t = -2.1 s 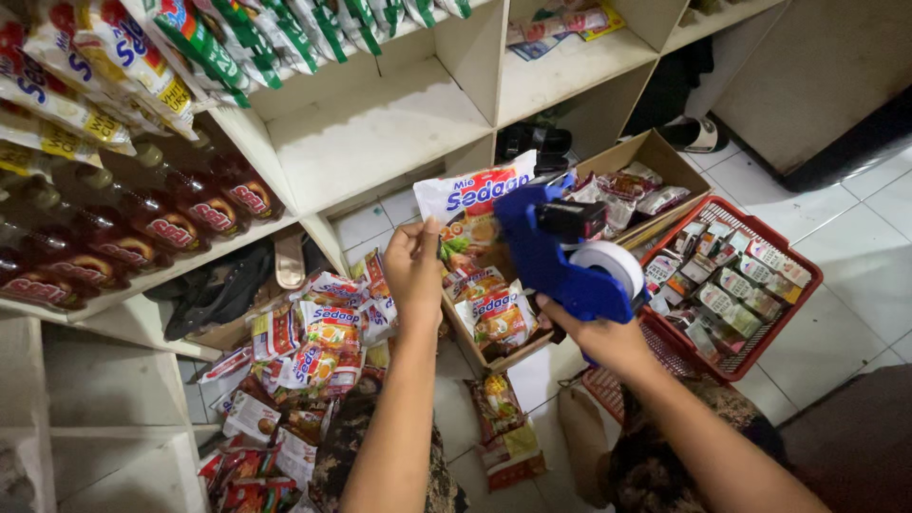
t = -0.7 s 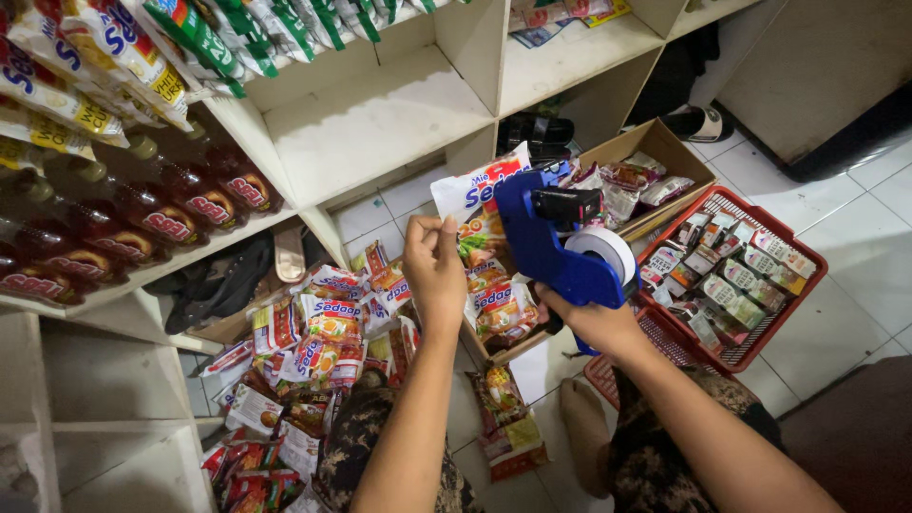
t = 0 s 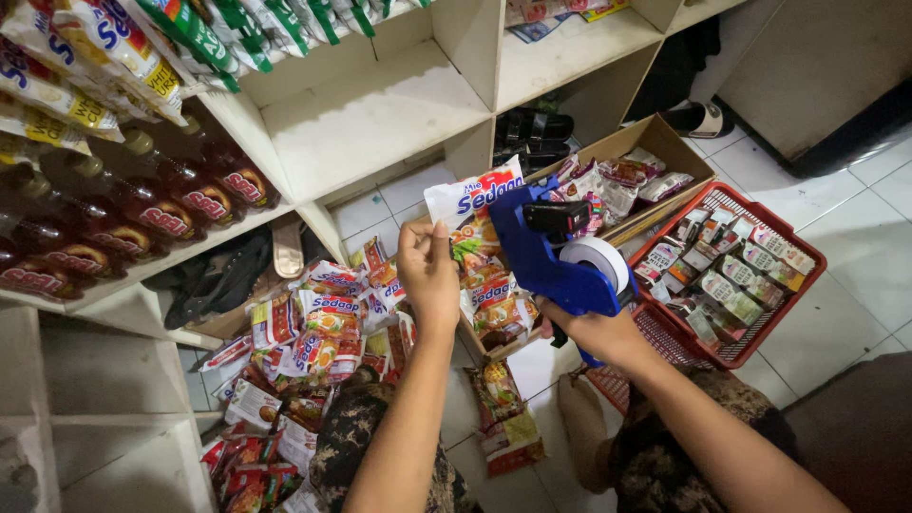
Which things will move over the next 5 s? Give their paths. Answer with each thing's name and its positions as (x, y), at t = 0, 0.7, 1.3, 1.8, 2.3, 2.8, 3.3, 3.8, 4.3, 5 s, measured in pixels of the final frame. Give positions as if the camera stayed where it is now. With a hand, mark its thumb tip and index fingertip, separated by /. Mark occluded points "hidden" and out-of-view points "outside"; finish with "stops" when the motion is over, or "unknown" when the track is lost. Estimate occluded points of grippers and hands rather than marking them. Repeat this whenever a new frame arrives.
blue price label gun: (553, 256) (550, 284) (622, 182) (573, 206) (566, 257) (485, 266) (472, 273) (484, 273) (479, 264) (545, 213)
Mie Sedaap noodle packet: (480, 218) (477, 183) (484, 206) (502, 250) (451, 248) (451, 248) (451, 248) (451, 248) (451, 248) hidden
Mie Sedaap noodle packet: hidden hidden hidden hidden hidden (421, 312) (421, 312) (435, 297) (408, 302) (444, 285)
left hand: (441, 222)/(439, 234) (420, 208)/(417, 220) (427, 211)/(422, 220) (487, 280)/(466, 263) (454, 299)/(445, 278) (410, 322)/(392, 298) (414, 306)/(401, 284) (443, 307)/(423, 297) (395, 308)/(391, 310) (381, 299)/(386, 288)
right hand: (539, 302)/(543, 313) (549, 336)/(548, 322) (574, 233)/(574, 211) (540, 248)/(555, 230) (537, 278)/(549, 271) (466, 304)/(472, 293) (450, 311)/(454, 302) (458, 304)/(462, 296) (456, 299)/(459, 294) (528, 260)/(521, 252)

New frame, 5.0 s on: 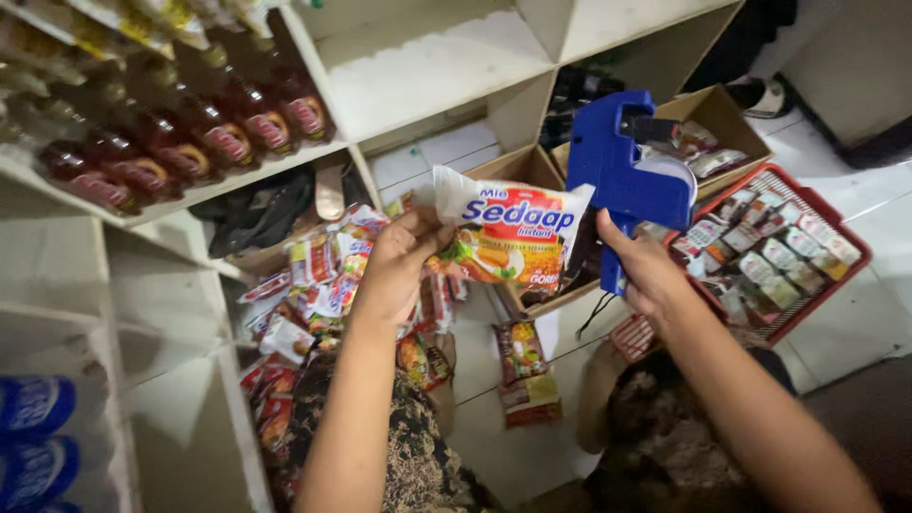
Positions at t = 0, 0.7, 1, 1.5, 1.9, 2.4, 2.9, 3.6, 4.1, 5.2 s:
blue price label gun: (624, 168) (693, 153) (689, 152) (698, 149) (728, 145) (725, 158) (720, 156) (733, 155) (771, 146) (726, 163)
Mie Sedaap noodle packet: (509, 231) (555, 222) (554, 220) (556, 214) (577, 211) (598, 206) (584, 217) (584, 233) (599, 217) (584, 194)
left hand: (447, 236)/(452, 225) (507, 208)/(510, 202) (505, 185)/(504, 186) (500, 168)/(499, 174) (514, 173)/(515, 185) (527, 179)/(529, 185) (531, 178)/(520, 180) (542, 182)/(545, 179) (543, 181)/(543, 182) (532, 181)/(529, 194)
right hand: (599, 216)/(589, 208) (626, 215)/(638, 199) (625, 213)/(636, 198) (630, 210)/(642, 194) (656, 202)/(666, 183) (651, 208)/(669, 190) (655, 207)/(663, 192) (660, 203)/(663, 194) (684, 191)/(693, 186) (648, 219)/(658, 203)

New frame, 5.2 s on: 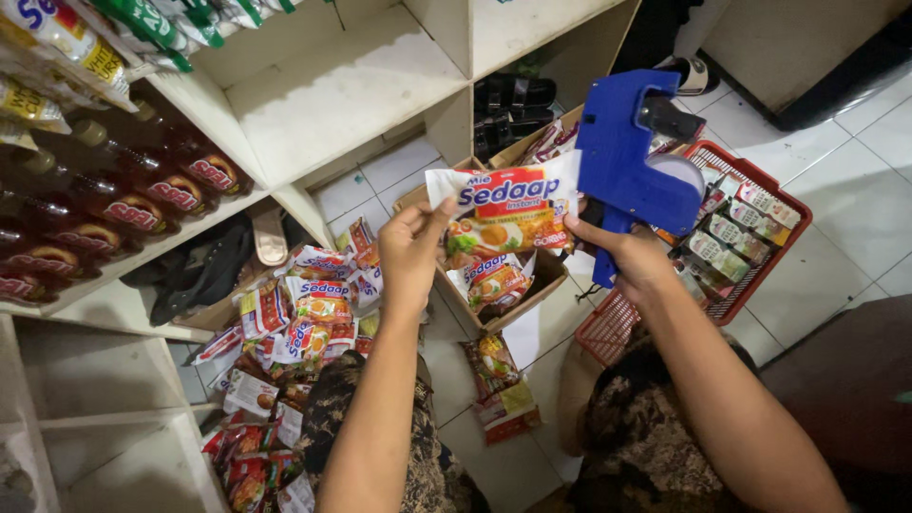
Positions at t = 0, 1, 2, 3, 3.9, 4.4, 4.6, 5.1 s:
blue price label gun: (634, 160) (543, 230) (585, 202) (531, 219) (559, 201) (596, 195) (572, 210) (550, 216)
Mie Sedaap noodle packet: (504, 209) (452, 175) (448, 186) (450, 174) (448, 183) (453, 179) stops
left hand: (449, 205)/(449, 217) (410, 185)/(409, 200) (407, 188)/(403, 207) (410, 185)/(411, 198) (406, 186)/(405, 202) (408, 180)/(406, 197) (428, 184)/(424, 204) (424, 185)/(420, 207)
right hand: (571, 225)/(580, 205) (517, 269)/(526, 258) (559, 251)/(561, 247) (512, 259)/(522, 247) (534, 261)/(534, 264) (572, 261)/(568, 273) (546, 261)/(550, 260) (528, 261)/(530, 267)

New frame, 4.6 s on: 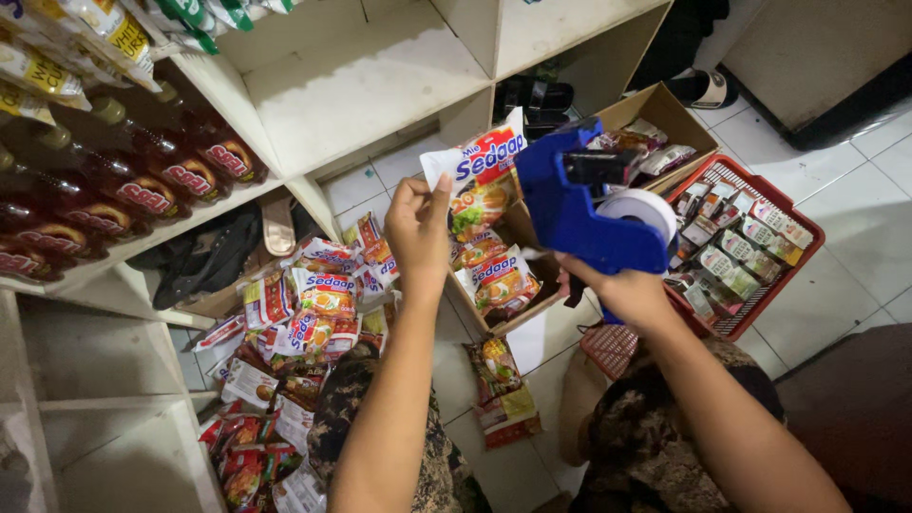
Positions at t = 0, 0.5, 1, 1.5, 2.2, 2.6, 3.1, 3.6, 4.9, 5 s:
blue price label gun: (587, 211) (565, 216) (549, 217) (550, 224) (543, 235) (544, 238) (537, 251) (603, 174) (583, 196) (573, 204)
Mie Sedaap noodle packet: (479, 177) (475, 175) (472, 174) (471, 186) (467, 200) (469, 200) (439, 167) (479, 208) (499, 234) (501, 239)
left hand: (445, 178)/(439, 198) (441, 179)/(435, 201) (441, 184)/(437, 200) (438, 191)/(433, 210) (436, 195)/(431, 213) (434, 195)/(433, 214) (394, 185)/(394, 198) (409, 184)/(401, 203) (464, 228)/(456, 226) (468, 246)/(463, 240)
right hand: (559, 260)/(562, 259) (541, 259)/(542, 266) (538, 262)/(544, 265) (539, 267)/(548, 288) (535, 279)/(537, 288) (533, 280)/(536, 292) (535, 294)/(534, 273) (557, 223)/(556, 215) (547, 239)/(556, 229) (545, 245)/(556, 237)

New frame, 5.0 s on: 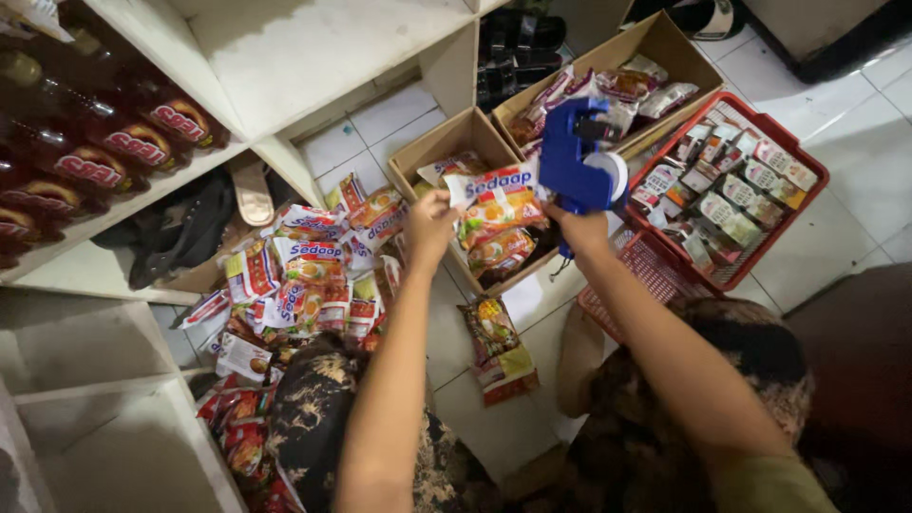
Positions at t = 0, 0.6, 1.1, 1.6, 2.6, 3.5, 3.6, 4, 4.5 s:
blue price label gun: (577, 161) (545, 179) (453, 238) (474, 229) (553, 147) (617, 116) (622, 116) (625, 124) (650, 115)
Mie Sedaap noodle packet: hidden hidden (412, 267) (413, 258) (470, 243) (507, 202) (508, 203) (502, 206) (514, 204)
left hand: (461, 210)/(456, 203) (411, 232)/(409, 222) (396, 267)/(388, 255) (426, 278)/(403, 256) (428, 250)/(432, 214) (428, 164)/(452, 156) (424, 160)/(453, 154) (428, 158)/(453, 152) (430, 153)/(455, 160)
right hand: (546, 207)/(557, 198) (522, 221)/(526, 213) (441, 277)/(448, 259) (449, 257)/(459, 248) (534, 201)/(528, 193) (583, 170)/(570, 161) (578, 173)/(571, 161) (564, 192)/(576, 165) (588, 182)/(595, 168)

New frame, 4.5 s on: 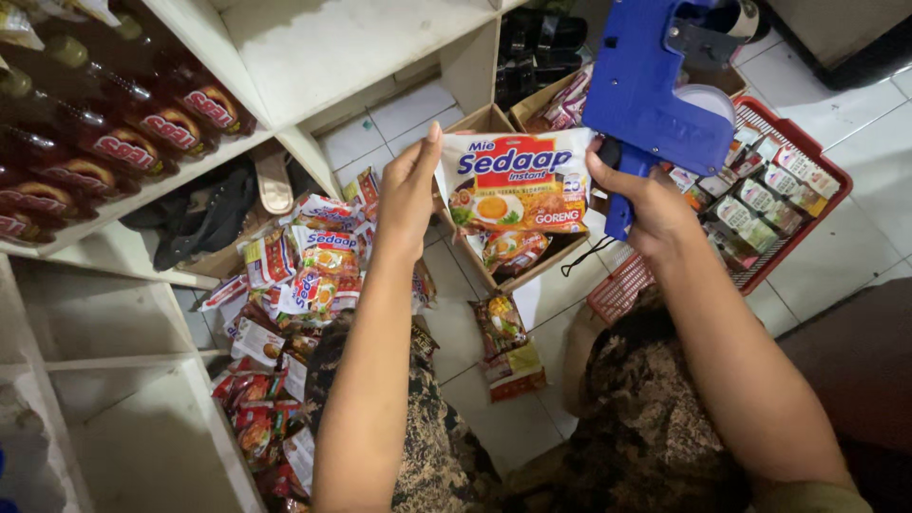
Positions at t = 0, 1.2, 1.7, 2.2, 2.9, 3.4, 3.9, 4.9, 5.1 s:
blue price label gun: (653, 97) (619, 136) (546, 170) (550, 169) (587, 146) (566, 139) (472, 183) (367, 250) (369, 240)
Mie Sedaap noodle packet: (516, 182) (461, 125) (457, 111) (461, 122) (443, 135) (497, 229) (490, 234) (474, 245) (474, 245)
Mie Sedaap noodle packet: (326, 252) (326, 252) (326, 252) (326, 252) (326, 252) (326, 252) (326, 252) (323, 279) (303, 266)
left hand: (435, 130)/(460, 140) (410, 135)/(417, 143) (417, 131)/(426, 146) (424, 136)/(431, 149) (416, 143)/(415, 156) (484, 232)/(484, 216) (295, 243)/(295, 238) (319, 282)/(314, 278) (296, 273)/(294, 269)
right hand: (589, 164)/(597, 150) (574, 198)/(588, 178) (520, 220)/(533, 207) (523, 220)/(530, 210) (561, 203)/(562, 193) (553, 199)/(558, 185) (467, 243)/(468, 229) (342, 281)/(344, 278) (356, 281)/(349, 281)

